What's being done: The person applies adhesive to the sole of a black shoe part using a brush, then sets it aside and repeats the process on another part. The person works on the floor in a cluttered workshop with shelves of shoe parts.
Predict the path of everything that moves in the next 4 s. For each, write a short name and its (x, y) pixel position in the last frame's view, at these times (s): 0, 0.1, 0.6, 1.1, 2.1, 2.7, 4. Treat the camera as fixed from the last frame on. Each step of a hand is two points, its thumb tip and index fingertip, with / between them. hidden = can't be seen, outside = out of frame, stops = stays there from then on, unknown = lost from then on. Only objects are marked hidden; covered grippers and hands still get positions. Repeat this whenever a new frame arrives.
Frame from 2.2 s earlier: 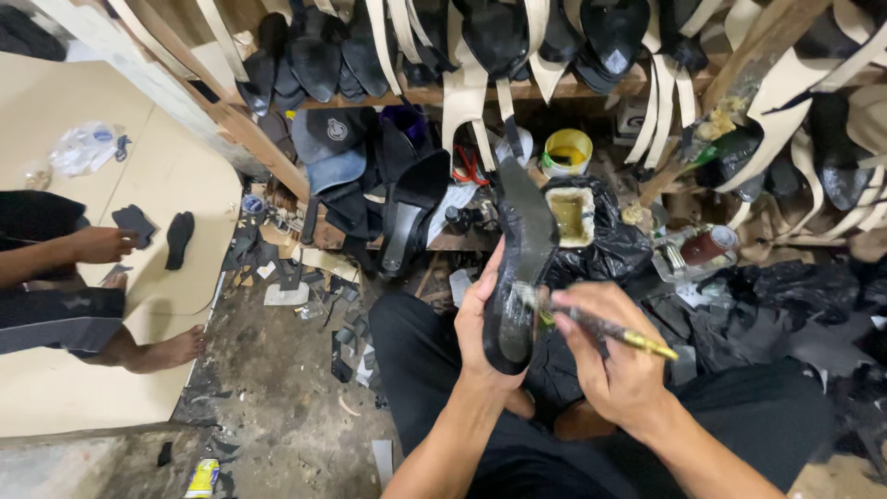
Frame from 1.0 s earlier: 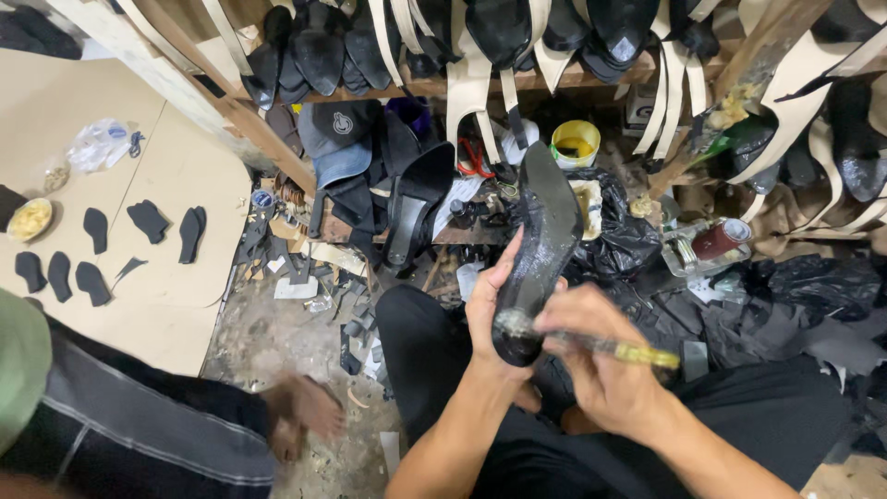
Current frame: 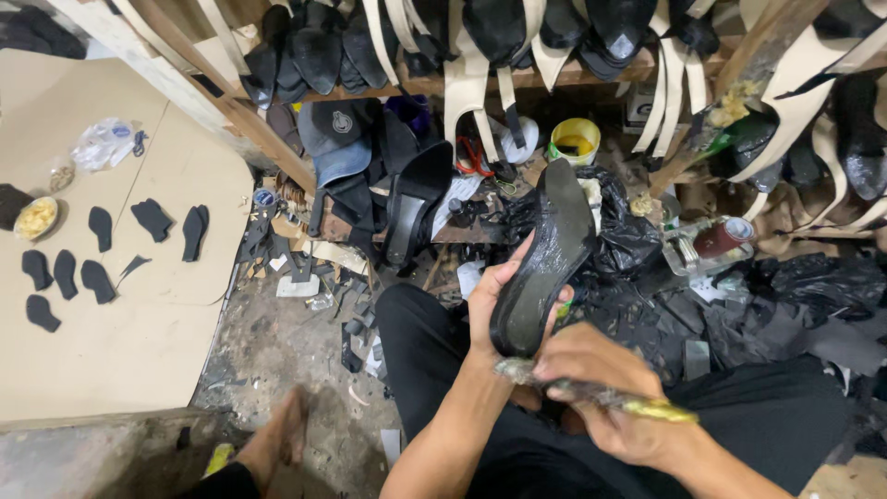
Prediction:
glue brush with yellow-tipped handle: (593, 392) (622, 337) (665, 317) (737, 239) (692, 296) (610, 268) (553, 327)
black wedge shoe sole: (545, 261) (547, 261) (498, 267) (539, 268) (515, 295) (547, 321) (520, 312)
left hand: (512, 269)/(551, 222) (516, 262)/(551, 218) (481, 256)/(487, 216) (487, 261)/(537, 237) (461, 256)/(501, 234) (510, 284)/(537, 246) (479, 263)/(537, 259)
right hand: (546, 380)/(544, 365) (577, 330)/(568, 316) (638, 335)/(623, 325) (745, 249)/(723, 235) (654, 304)/(653, 277) (574, 253)/(588, 232) (542, 318)/(534, 290)

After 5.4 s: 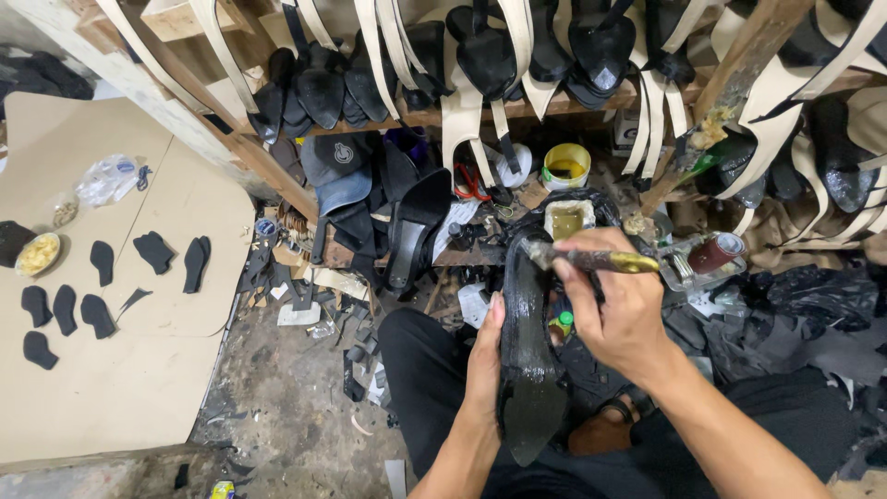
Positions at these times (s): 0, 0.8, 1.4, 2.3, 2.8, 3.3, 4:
glue brush with yellow-tipped handle: (589, 259) (594, 270) (545, 390) (770, 343) outside outside outside
black wedge shoe sole: (529, 347) (528, 343) (501, 326) (670, 349) outside outside outside
left hand: (496, 298)/(539, 292) (489, 301)/(533, 300) (465, 273)/(515, 274) (661, 308)/(686, 317) (880, 327)/outside outside (822, 330)/(844, 336)
right hand: (562, 259)/(564, 244) (565, 268)/(567, 251) (534, 383)/(526, 354) (771, 346)/(750, 327) outside outside outside

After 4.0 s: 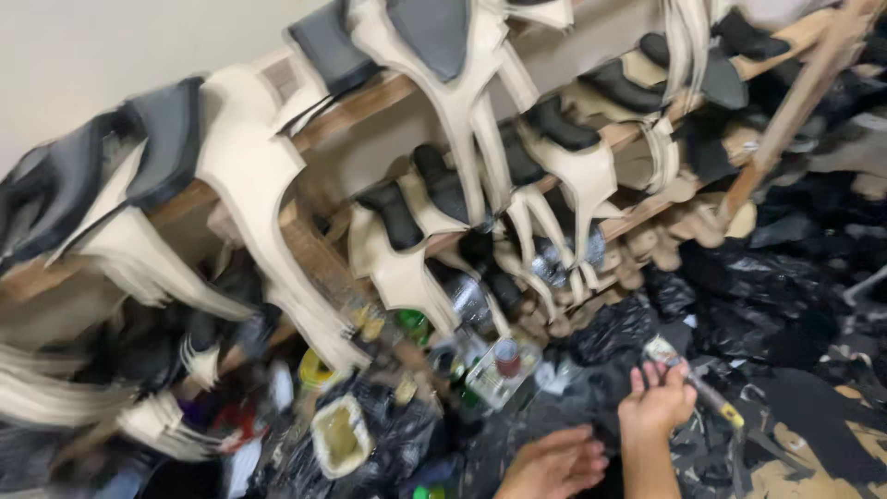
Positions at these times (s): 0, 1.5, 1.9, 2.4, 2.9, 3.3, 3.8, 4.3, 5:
glue brush with yellow-tipped handle: (696, 381) (330, 450) (307, 462) (307, 473) outside outside outside outside outside
left hand: (563, 442)/(588, 430) outside outside outside outside outside outside outside outside
right hand: (686, 368)/(676, 364) (308, 474)/(319, 458) (290, 476)/(304, 465) outside/(320, 485) outside outside outside outside outside

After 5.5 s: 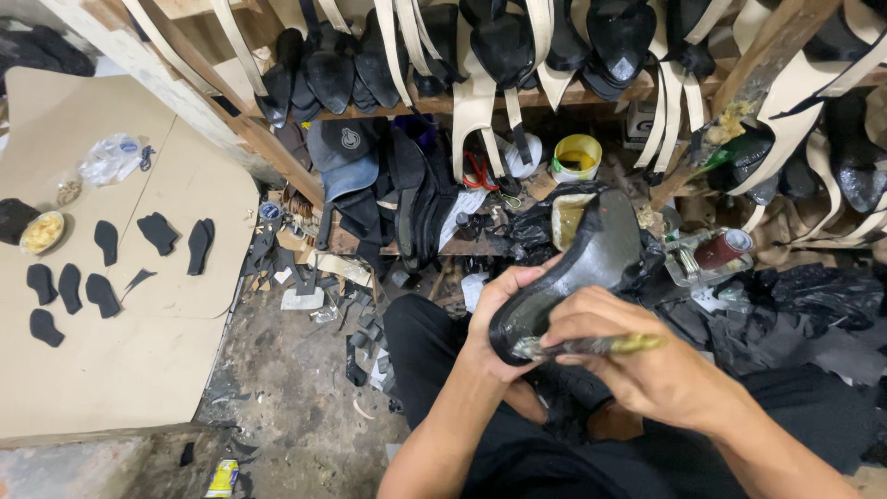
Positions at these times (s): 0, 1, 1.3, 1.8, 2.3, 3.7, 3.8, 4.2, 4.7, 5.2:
glue brush with yellow-tipped handle: (589, 345) (667, 252) (649, 302) (723, 293) (677, 271) (670, 239) (672, 235) (686, 228) (636, 232) (607, 251)
black wedge shoe sole: (568, 274) (529, 281) (518, 274) (560, 307) (582, 313) (569, 316) (570, 316) (565, 314) (538, 311) (523, 298)
left hand: (534, 275)/(573, 257) (473, 234)/(549, 212) (458, 242)/(507, 193) (516, 261)/(583, 255) (550, 293)/(587, 268) (534, 296)/(575, 280) (536, 297)/(574, 279) (527, 290)/(577, 267) (498, 284)/(552, 273) (481, 289)/(518, 258)
right hand: (575, 356)/(558, 339) (688, 258)/(664, 244) (660, 308)/(636, 290) (660, 283)/(670, 253) (635, 248)/(654, 226) (617, 253)/(620, 235) (621, 241)/(627, 226) (632, 230)/(642, 216) (597, 254)/(592, 238) (564, 242)/(577, 228)

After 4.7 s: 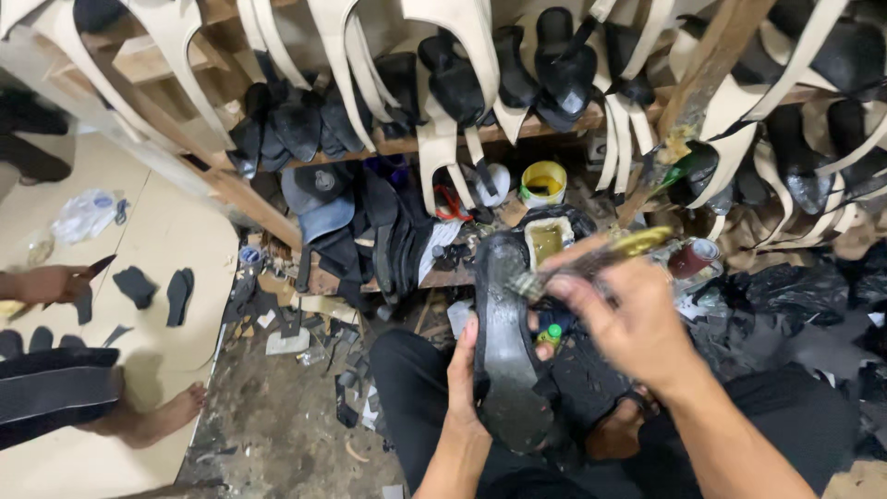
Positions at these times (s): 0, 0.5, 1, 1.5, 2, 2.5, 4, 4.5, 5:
glue brush with yellow-tipped handle: (589, 261) (563, 281) (562, 278) (564, 292) (556, 269) (524, 293) (634, 255) (584, 315) (592, 286)
black wedge shoe sole: (509, 342) (495, 330) (504, 338) (506, 343) (491, 343) (490, 345) (501, 351) (518, 354) (519, 353)
left hand: (468, 319)/(520, 303) (451, 325)/(487, 290) (459, 335)/(496, 297) (461, 330)/(507, 299) (450, 330)/(493, 297) (448, 323)/(490, 301) (471, 330)/(489, 293) (480, 352)/(504, 301) (484, 342)/(510, 293)
right hand: (555, 284)/(550, 269) (523, 275)/(533, 261) (515, 282)/(522, 264) (529, 289)/(538, 271) (522, 272)/(525, 258) (512, 293)/(504, 266) (596, 275)/(593, 264) (549, 308)/(552, 289) (558, 290)/(553, 271)

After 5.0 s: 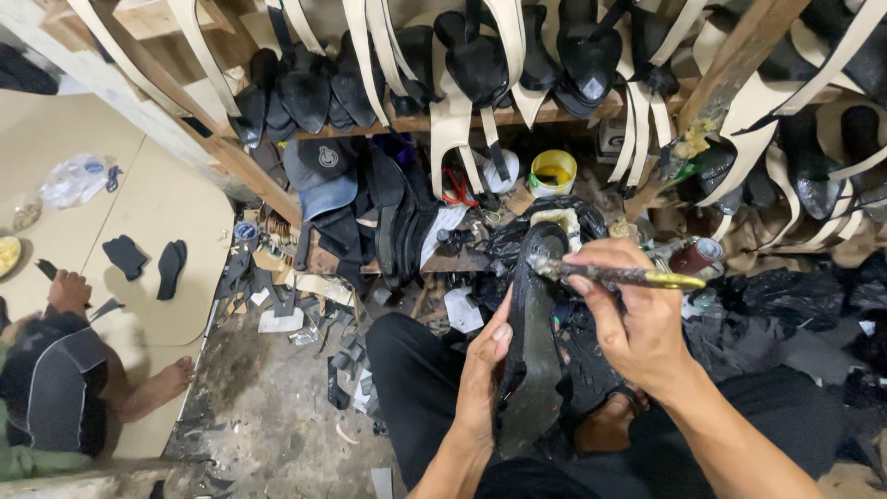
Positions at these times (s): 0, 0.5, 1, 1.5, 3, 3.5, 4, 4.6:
glue brush with yellow-tipped handle: (614, 274) (595, 302) (596, 351) (539, 399) (601, 312) (618, 287) (585, 335) (579, 367)
black wedge shoe sole: (532, 340) (521, 328) (508, 323) (504, 319) (524, 320) (531, 325) (526, 325) (507, 319)
left hand: (498, 327)/(523, 279) (490, 321)/(508, 276) (477, 302)/(491, 257) (471, 296)/(488, 262) (493, 290)/(519, 277) (506, 294)/(523, 254) (498, 285)/(523, 278) (480, 274)/(514, 293)
right hand: (578, 277)/(575, 257) (566, 313)/(555, 299) (548, 349)/(546, 328) (525, 392)/(513, 357) (564, 317)/(564, 297) (582, 303)/(575, 289) (548, 344)/(546, 326) (540, 369)/(532, 352)

